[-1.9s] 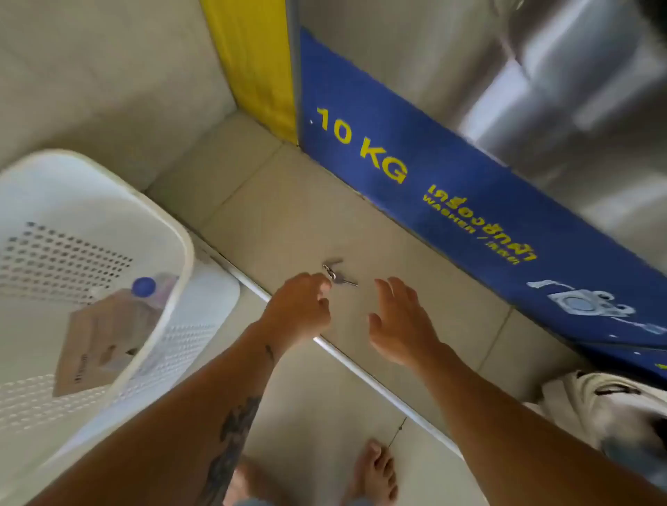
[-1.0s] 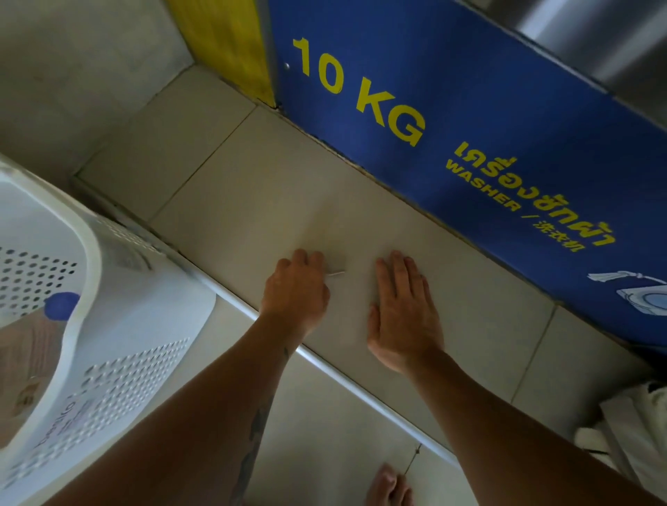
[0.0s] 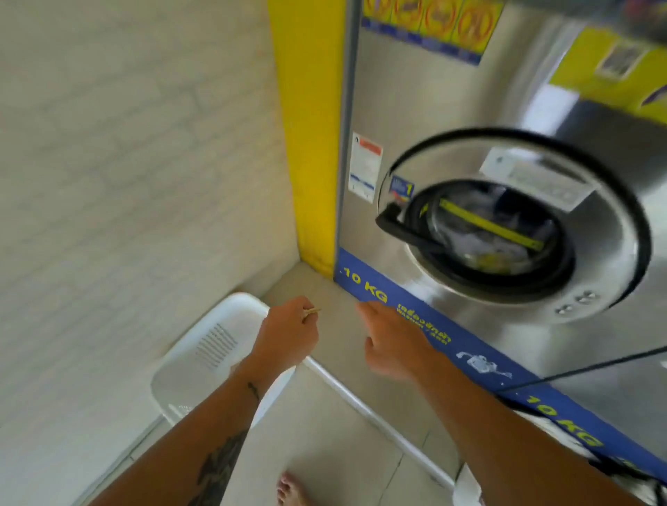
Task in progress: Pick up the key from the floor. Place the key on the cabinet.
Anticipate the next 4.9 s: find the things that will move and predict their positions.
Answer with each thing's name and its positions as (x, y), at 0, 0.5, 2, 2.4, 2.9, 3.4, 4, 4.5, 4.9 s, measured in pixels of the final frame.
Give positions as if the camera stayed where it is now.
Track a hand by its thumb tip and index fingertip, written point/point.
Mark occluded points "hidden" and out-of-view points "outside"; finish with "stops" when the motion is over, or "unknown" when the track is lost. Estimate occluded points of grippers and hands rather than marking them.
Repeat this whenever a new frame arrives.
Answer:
bunch of metal keys: (311, 311) outside hidden hidden hidden hidden hidden hidden hidden
left hand: (308, 312)/(311, 322) outside unknown
right hand: (371, 336)/(360, 303) (267, 498)/(230, 424) unknown

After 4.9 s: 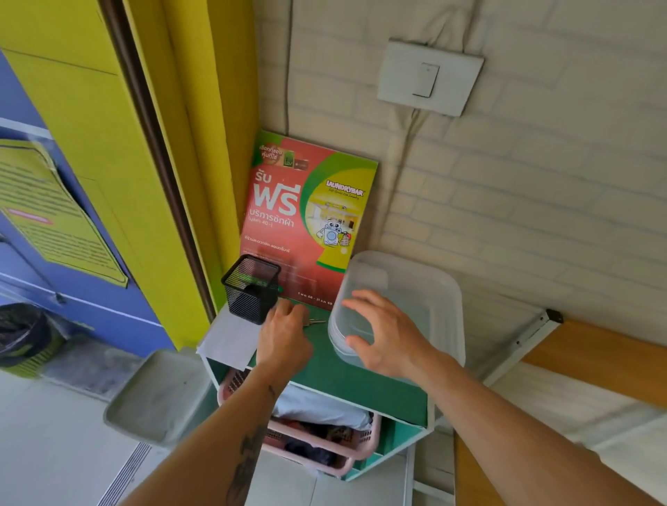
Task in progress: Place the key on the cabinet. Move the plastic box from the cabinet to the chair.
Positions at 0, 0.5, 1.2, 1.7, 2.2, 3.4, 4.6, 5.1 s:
clear plastic box lid: (399, 310) (399, 310) (399, 312) (400, 306) (399, 310) (401, 310) (647, 481) (547, 496)
left hand: (296, 336)/(305, 324) (325, 336)/(329, 317) (329, 340)/(336, 323) (334, 338)/(336, 323) (318, 329)/(331, 314) (368, 308)/(353, 274) (635, 484)/(600, 429) outside/(520, 457)
right hand: (349, 336)/(345, 301) (348, 343)/(353, 294) (348, 353)/(361, 311) (352, 335)/(368, 306) (366, 331)/(376, 286) (429, 307)/(447, 287) outside outside/(575, 496)

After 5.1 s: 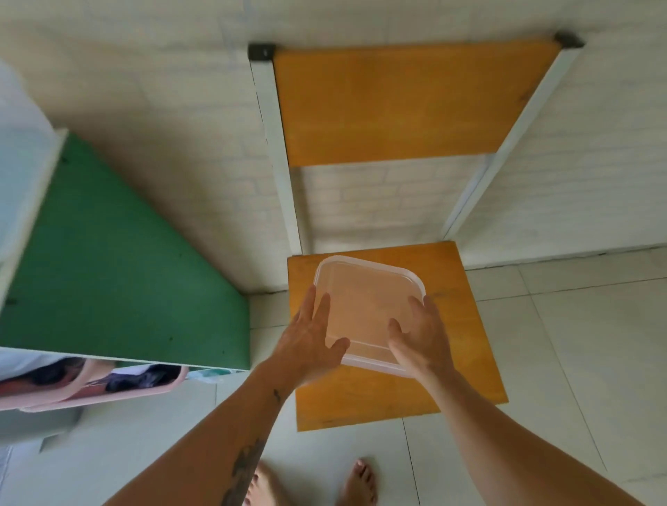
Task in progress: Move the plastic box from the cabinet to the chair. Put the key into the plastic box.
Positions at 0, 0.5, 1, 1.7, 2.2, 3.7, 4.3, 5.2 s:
clear plastic box lid: (368, 315) (364, 318) (353, 320) stops
left hand: (349, 337)/(328, 289) (328, 338)/(321, 303) (227, 324)/(247, 285) outside outside outside outside outside
right hand: (387, 319)/(405, 300) (382, 329)/(400, 303) (337, 306)/(347, 259) outside outside outside outside outside

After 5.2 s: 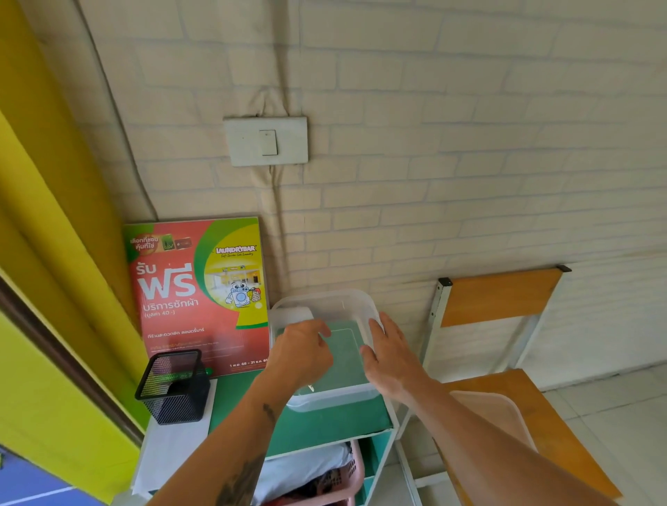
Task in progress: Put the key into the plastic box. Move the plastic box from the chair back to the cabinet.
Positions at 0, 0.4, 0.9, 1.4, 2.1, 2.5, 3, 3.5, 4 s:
clear plastic box lid: (490, 428) (490, 428) (490, 428) (503, 428) (493, 436) (526, 402) (531, 335) (404, 307) (333, 339)
left hand: (319, 343)/(335, 334) (395, 337)/(413, 335) (510, 394)/(520, 389) (490, 445)/(477, 422) (481, 446)/(467, 420) (507, 407)/(497, 380) (511, 345)/(494, 310) (377, 322)/(361, 288) (300, 355)/(287, 324)
right hand: (364, 341)/(372, 313) (444, 342)/(449, 317) (562, 412)/(553, 393) (538, 450)/(537, 432) (517, 444)/(523, 429) (565, 413)/(560, 403) (579, 340)/(571, 322) (442, 314)/(449, 290) (358, 335)/(368, 316)

